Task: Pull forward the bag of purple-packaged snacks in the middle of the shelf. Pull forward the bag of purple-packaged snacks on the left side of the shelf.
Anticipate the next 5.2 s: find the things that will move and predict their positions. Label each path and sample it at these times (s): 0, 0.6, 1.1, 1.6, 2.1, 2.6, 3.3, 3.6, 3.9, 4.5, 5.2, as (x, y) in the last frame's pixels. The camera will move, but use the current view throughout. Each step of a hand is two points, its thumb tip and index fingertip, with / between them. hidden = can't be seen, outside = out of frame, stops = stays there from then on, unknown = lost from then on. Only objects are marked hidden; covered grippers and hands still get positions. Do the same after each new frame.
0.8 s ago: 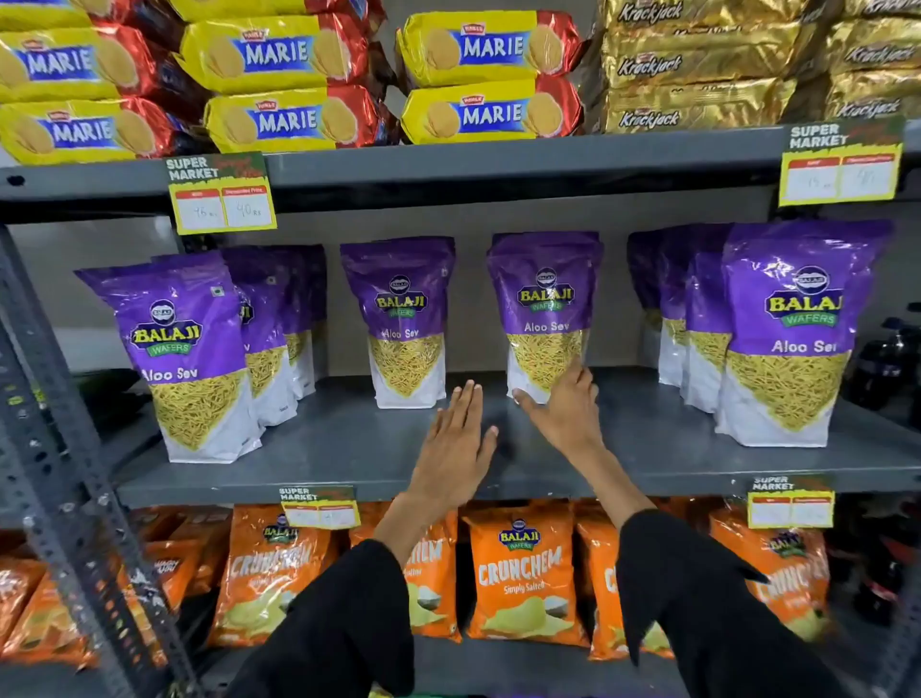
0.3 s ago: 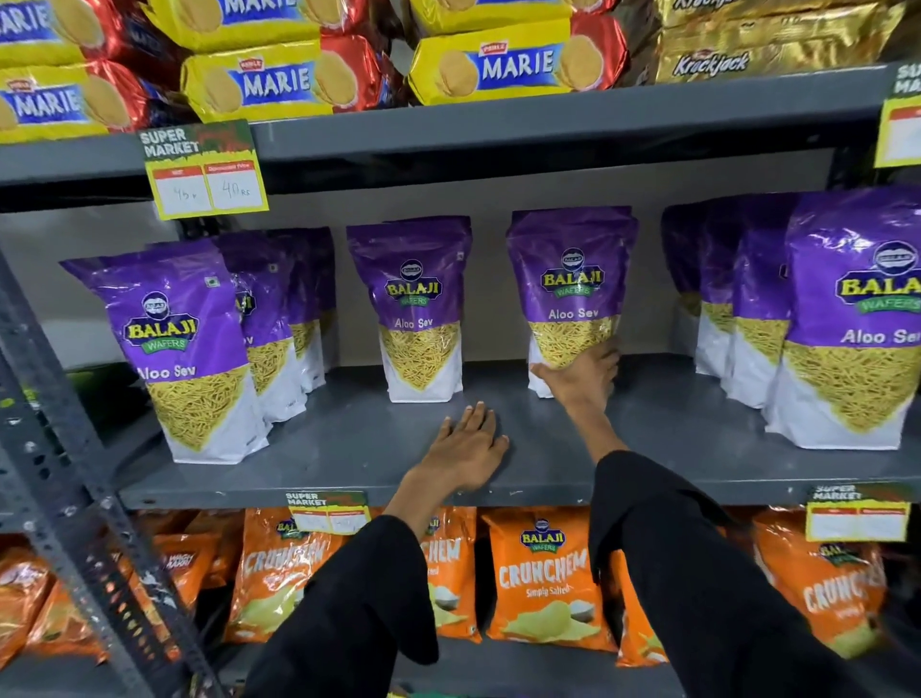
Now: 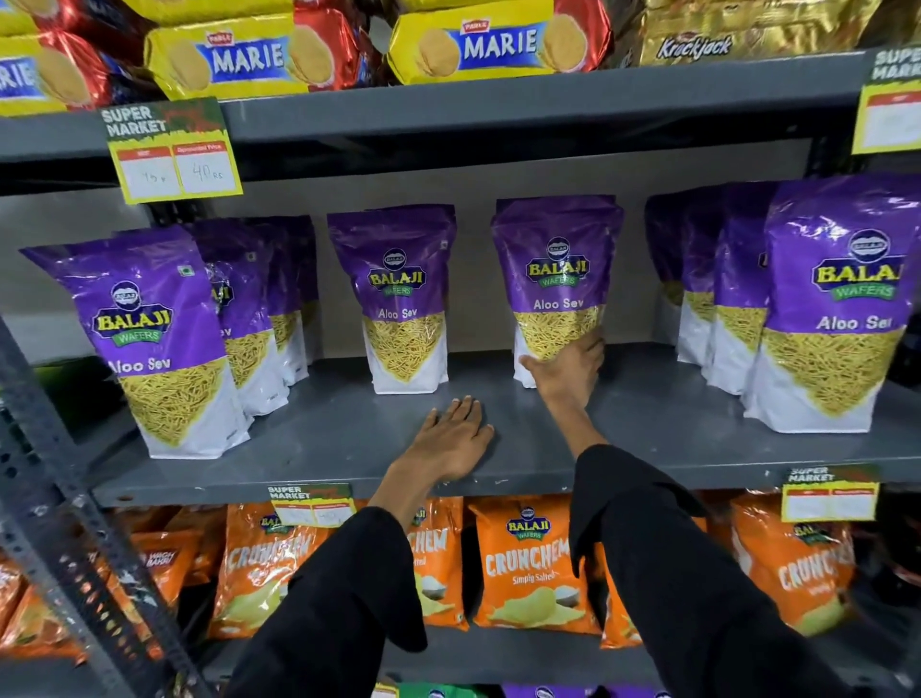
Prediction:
purple Balaji Aloo Sev bag: (558, 295) (568, 309) (588, 322) (587, 321) (581, 321) stops
purple Balaji Aloo Sev bag: (399, 302) (399, 302) (399, 302) (399, 302) (399, 302) (399, 302) (399, 302) (399, 301) (403, 300) (394, 317) (376, 338)
left hand: (487, 425)/(476, 396) (488, 425)/(475, 399) (487, 426)/(475, 403) (488, 427)/(477, 404) (488, 427)/(478, 404) (489, 428)/(478, 406) (328, 432)/(324, 410) (333, 436)/(329, 404) (329, 431)/(333, 405) stops
right hand: (520, 361)/(604, 334) (527, 387)/(623, 355) (539, 408)/(643, 375) (537, 404)/(640, 376) (530, 402)/(633, 374) (529, 403)/(631, 370) (373, 380)/(428, 351) (360, 373)/(448, 342) (359, 366)/(445, 339) (345, 388)/(426, 358) (322, 427)/(422, 384)

